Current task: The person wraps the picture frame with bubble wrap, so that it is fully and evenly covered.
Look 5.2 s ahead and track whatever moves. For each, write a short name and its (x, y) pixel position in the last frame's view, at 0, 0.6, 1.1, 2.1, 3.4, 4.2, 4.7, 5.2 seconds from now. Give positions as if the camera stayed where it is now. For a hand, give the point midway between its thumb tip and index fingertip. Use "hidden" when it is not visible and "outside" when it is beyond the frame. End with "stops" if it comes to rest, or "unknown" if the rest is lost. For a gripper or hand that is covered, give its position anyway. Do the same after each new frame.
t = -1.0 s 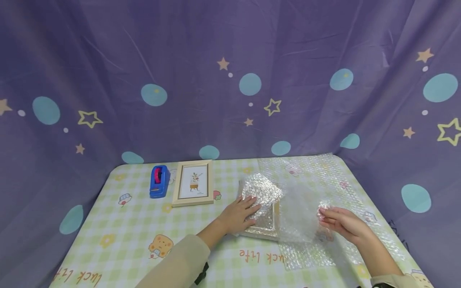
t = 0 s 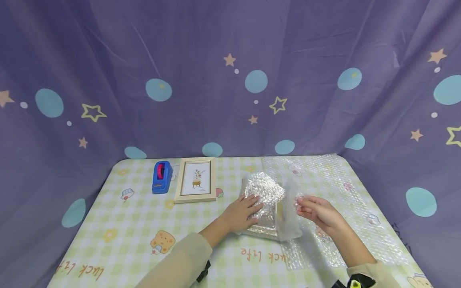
clear bubble wrap sheet: (272, 206) (277, 207) (268, 206) (263, 202) (263, 205) stops
right hand: (293, 202) (307, 204) (278, 198) (247, 206) (268, 216) (263, 223) stops

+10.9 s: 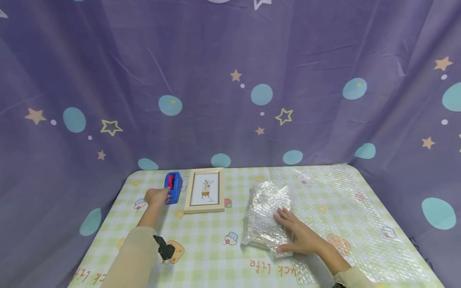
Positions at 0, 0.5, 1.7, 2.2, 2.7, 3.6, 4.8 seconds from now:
strip of clear tape: hidden hidden hidden (168, 196) (168, 200) (166, 201) (167, 206)
left hand: (161, 191) (161, 191) (157, 198) (157, 199) (156, 200) (158, 203) (163, 208)

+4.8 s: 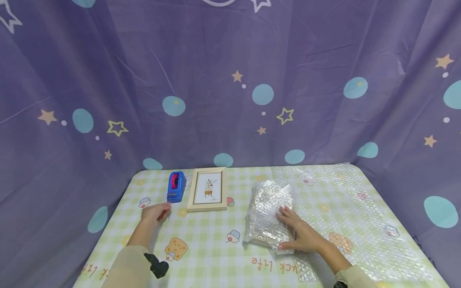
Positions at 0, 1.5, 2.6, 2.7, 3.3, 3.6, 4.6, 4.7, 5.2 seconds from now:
strip of clear tape: (171, 204) (164, 211) (241, 196) (246, 195) (262, 198) (267, 200) hidden hidden hidden
left hand: (166, 206) (155, 210) (235, 194) (240, 194) (256, 198) (260, 200) stops

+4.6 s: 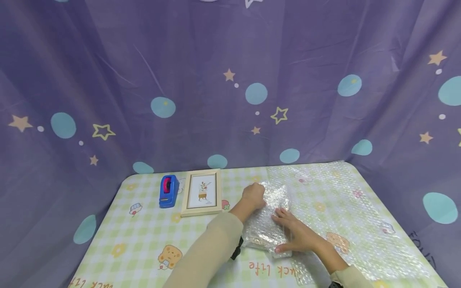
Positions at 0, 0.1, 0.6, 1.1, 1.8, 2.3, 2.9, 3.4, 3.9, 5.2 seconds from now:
left hand: (258, 201) (258, 201) (257, 203) (254, 201) (243, 201) (242, 202) (251, 207) (252, 211) (254, 212) (242, 210)

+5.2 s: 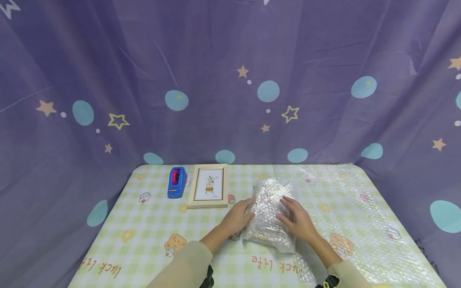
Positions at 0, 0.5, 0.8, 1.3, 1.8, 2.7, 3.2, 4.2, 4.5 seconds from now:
clear bubble wrap sheet: (272, 214) (272, 214) (270, 214) (246, 215) (210, 224) (178, 242) (184, 241) (189, 241) (189, 241)
light wooden picture frame: (270, 217) (270, 217) (269, 217) (245, 219) (209, 228) (176, 245) (183, 244) (188, 244) (188, 244)
left hand: (247, 205) (247, 210) (245, 209) (220, 212) (183, 224) (148, 240) (156, 239) (159, 234) (162, 206)
right hand: (274, 208) (291, 215) (288, 215) (265, 213) (230, 219) (199, 235) (205, 233) (216, 230) (227, 215)

